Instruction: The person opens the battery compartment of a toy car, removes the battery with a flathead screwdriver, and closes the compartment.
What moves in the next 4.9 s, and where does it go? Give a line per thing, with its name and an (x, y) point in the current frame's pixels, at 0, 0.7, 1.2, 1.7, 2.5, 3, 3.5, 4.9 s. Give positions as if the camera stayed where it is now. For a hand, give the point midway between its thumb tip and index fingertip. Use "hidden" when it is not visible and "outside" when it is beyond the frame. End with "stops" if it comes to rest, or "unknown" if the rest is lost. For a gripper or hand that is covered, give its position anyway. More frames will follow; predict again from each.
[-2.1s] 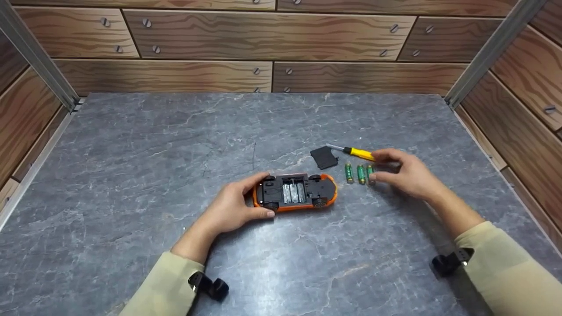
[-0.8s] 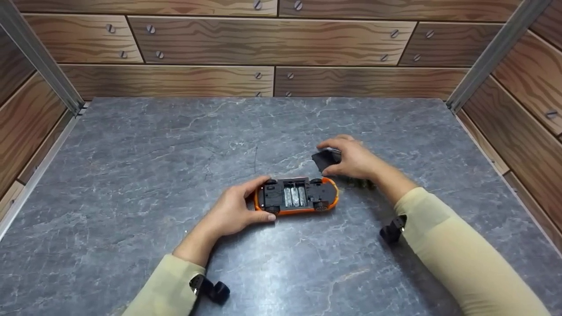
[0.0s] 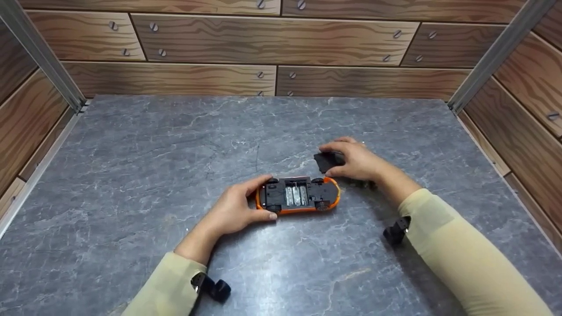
black battery cover: (328, 162) (327, 162) (329, 156) (324, 158) (303, 191) (299, 192) stops
right hand: (330, 165) (329, 163) (329, 158) (324, 163) (305, 196) (301, 197) (299, 197) (311, 195)

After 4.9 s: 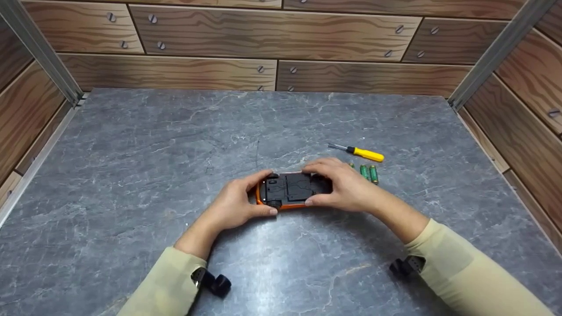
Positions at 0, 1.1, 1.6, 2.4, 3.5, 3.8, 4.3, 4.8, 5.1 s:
right hand: (311, 191) (313, 191) (312, 191) (311, 190) (313, 190) (312, 190) (323, 183) (338, 192) (336, 196)

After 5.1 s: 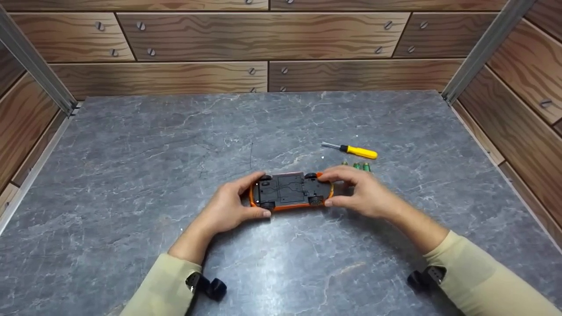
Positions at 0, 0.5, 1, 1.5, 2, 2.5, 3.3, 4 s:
orange toy car: (292, 191) (292, 192) (292, 191) (295, 183) (298, 172) (298, 165) (298, 155) (292, 167)
black battery cover: (291, 189) (291, 189) (291, 189) (294, 180) (297, 166) hidden hidden hidden
left hand: (277, 195) (275, 196) (271, 196) (271, 188) (271, 178) (267, 169) (267, 160) (266, 165)
right hand: (329, 195) (329, 195) (330, 196) (336, 185) (344, 172) (347, 165) (347, 161) (336, 167)

